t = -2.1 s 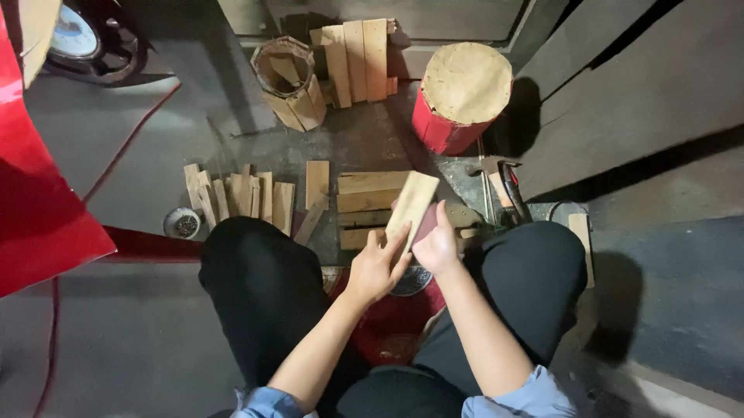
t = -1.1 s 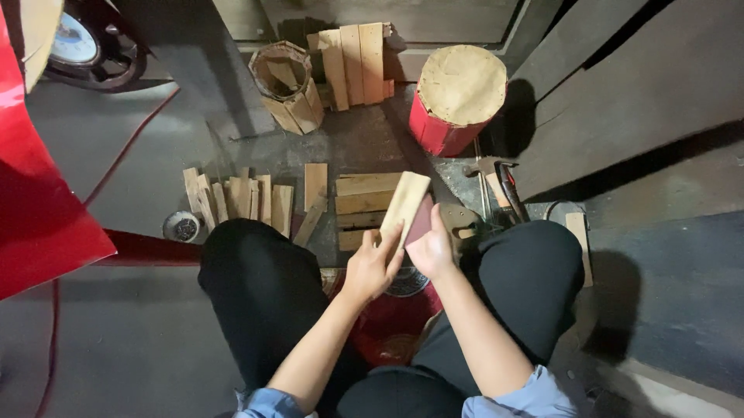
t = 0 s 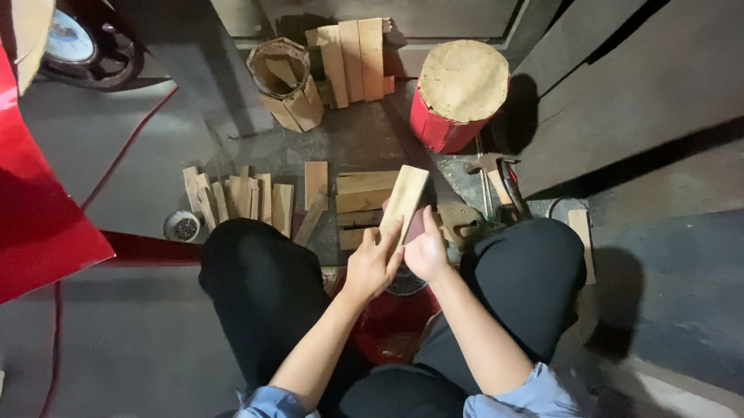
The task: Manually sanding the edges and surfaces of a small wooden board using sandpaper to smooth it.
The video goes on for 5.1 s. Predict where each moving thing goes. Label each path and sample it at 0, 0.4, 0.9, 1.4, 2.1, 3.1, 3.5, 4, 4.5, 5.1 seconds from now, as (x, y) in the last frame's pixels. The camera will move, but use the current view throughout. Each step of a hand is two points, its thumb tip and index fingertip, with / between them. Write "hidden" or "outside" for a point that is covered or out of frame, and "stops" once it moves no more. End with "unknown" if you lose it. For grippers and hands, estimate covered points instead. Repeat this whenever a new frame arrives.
small light wooden board: (402, 206) (402, 205) (423, 214) (406, 206) (406, 206) (413, 208) (402, 206) (425, 216) (395, 205) (387, 219)
maroon sandpaper with white backing: (415, 224) (416, 223) (410, 198) (420, 223) (417, 222) (422, 219) (419, 217) (416, 192) (424, 205) (482, 196)
left hand: (400, 250)/(398, 221) (401, 251)/(400, 223) (413, 265)/(417, 237) (403, 254)/(403, 227) (403, 254)/(402, 226) (406, 255)/(406, 230) (400, 252)/(399, 223) (412, 268)/(415, 244) (392, 243)/(389, 220) (360, 232)/(385, 213)
right hand: (428, 196)/(397, 196) (431, 195)/(402, 193) (440, 198)/(415, 190) (438, 195)/(402, 190) (432, 194)/(398, 191) (437, 198)/(407, 191) (438, 197)/(408, 191) (449, 193)/(423, 189) (451, 194)/(422, 191) (477, 194)/(498, 171)

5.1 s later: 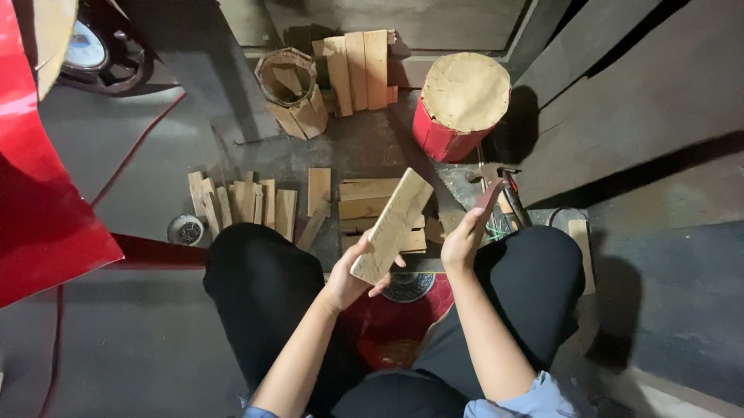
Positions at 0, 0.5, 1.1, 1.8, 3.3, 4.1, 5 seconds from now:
maroon sandpaper with white backing: (486, 206) (437, 201) (420, 212) (420, 212) (407, 218) (437, 199) (434, 203)
left hand: (365, 238)/(390, 220) (375, 241)/(399, 225) (379, 240)/(396, 226) (381, 240)/(397, 226) (374, 234)/(389, 220) (385, 243)/(403, 231) (387, 246)/(402, 234)
right hand: (481, 203)/(501, 181) (432, 209)/(437, 176) (406, 221)/(411, 193) (407, 221)/(412, 193) (396, 225)/(401, 198) (429, 209)/(430, 185) (421, 209)/(421, 187)

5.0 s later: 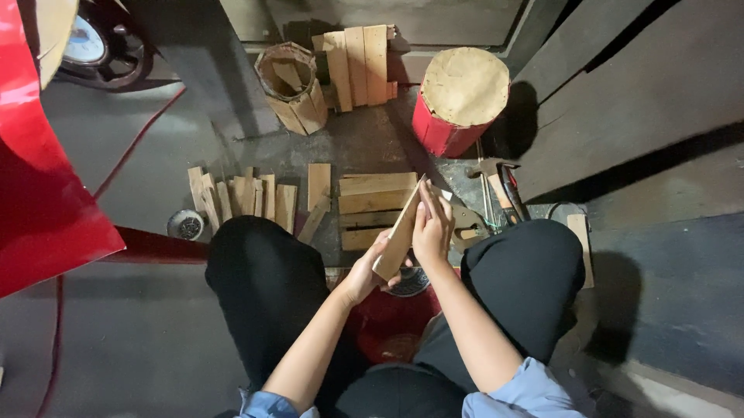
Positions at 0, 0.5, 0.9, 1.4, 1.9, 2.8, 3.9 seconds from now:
right hand: (421, 203)/(421, 181) (419, 210)/(420, 188) (419, 212)/(420, 190) (415, 212)/(417, 188) (420, 203)/(424, 178) (420, 213)/(417, 186) (413, 225)/(411, 200)

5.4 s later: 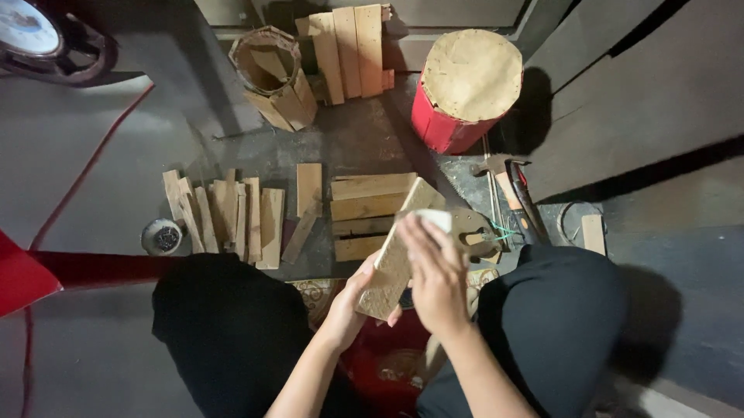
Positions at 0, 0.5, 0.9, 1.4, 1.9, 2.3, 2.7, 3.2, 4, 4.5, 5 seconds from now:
maroon sandpaper with white backing: (427, 224) (427, 228) (418, 232) (396, 242) (418, 234) (408, 240) (388, 253) (398, 247) (413, 237) (424, 237) (399, 250)
left hand: (376, 266)/(402, 243) (374, 269)/(400, 244) (366, 264)/(396, 244) (358, 264)/(377, 243) (360, 262)/(393, 247) (362, 263)/(392, 250) (355, 264)/(379, 262) (359, 264)/(384, 243) (369, 265)/(396, 244) (373, 268)/(400, 245) (365, 270)/(384, 246)
right hand: (411, 255)/(404, 225) (407, 256)/(402, 228) (401, 265)/(392, 238) (393, 276)/(371, 259) (403, 266)/(393, 243) (392, 275)/(379, 254) (387, 291)/(363, 269) (389, 278)/(380, 253) (398, 263)/(392, 238) (402, 264)/(398, 239) (384, 282)/(378, 259)

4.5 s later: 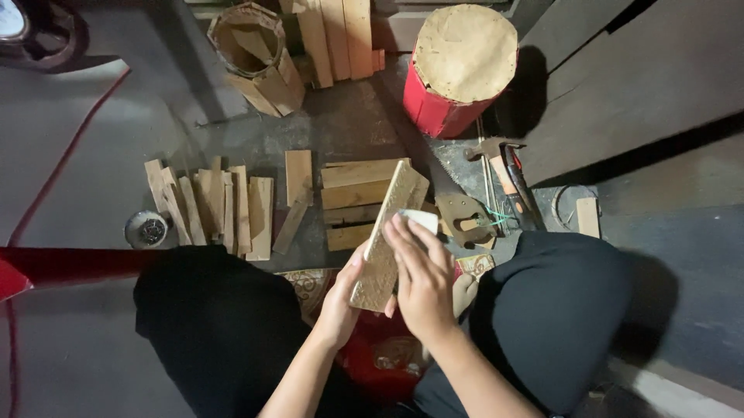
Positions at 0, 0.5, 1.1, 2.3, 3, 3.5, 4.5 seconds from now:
small light wooden board: (387, 237) (384, 234) (388, 238) (388, 239) (398, 245) (399, 249) (414, 259)
maroon sandpaper with white backing: (417, 224) (392, 237) (411, 230) (401, 237) (459, 213) (432, 222) (463, 203)
left hand: (365, 257)/(393, 233) (357, 259)/(377, 234) (367, 258)/(393, 236) (367, 260)/(390, 234) (370, 265)/(399, 240) (384, 269)/(410, 249) (398, 277)/(421, 258)
right hand: (395, 252)/(391, 226) (378, 271)/(370, 248) (393, 258)/(388, 232) (384, 264)/(379, 238) (447, 234)/(442, 204) (413, 242)/(409, 216) (444, 217)/(442, 192)

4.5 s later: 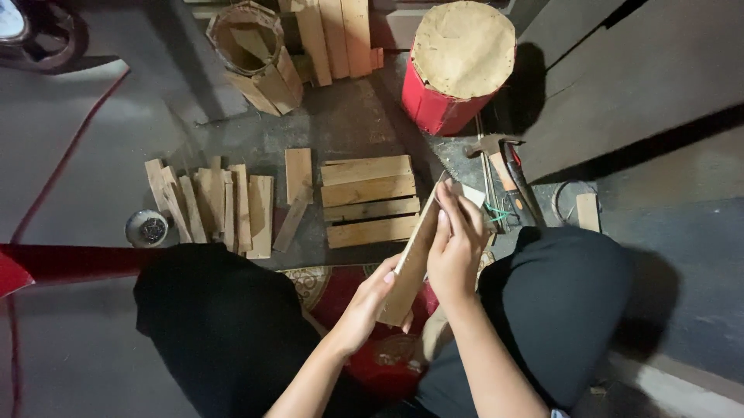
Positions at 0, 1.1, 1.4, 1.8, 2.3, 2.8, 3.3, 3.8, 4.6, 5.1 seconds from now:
small light wooden board: (414, 254) (383, 230) (370, 227) (385, 213) (385, 189) (382, 165) (386, 168) (381, 173) (389, 176) (389, 175)
maroon sandpaper with white backing: (462, 199) (394, 235) (380, 243) (402, 207) (395, 184) (388, 178) (395, 175) (376, 198) (393, 191) (384, 201)
left hand: (397, 272)/(420, 253) (360, 249)/(382, 226) (348, 250)/(368, 228) (362, 223)/(382, 200) (358, 200)/(383, 181) (347, 179)/(368, 182) (349, 180)/(373, 175) (342, 197)/(359, 187) (352, 195)/(376, 192) (350, 196)/(369, 186)
right hand: (443, 213)/(440, 187) (374, 262)/(365, 234) (363, 273)/(351, 247) (391, 233)/(379, 206) (381, 222)/(370, 189) (376, 217)/(357, 193) (378, 217)/(362, 187) (369, 231)/(347, 212) (386, 224)/(367, 205) (375, 236)/(353, 220)

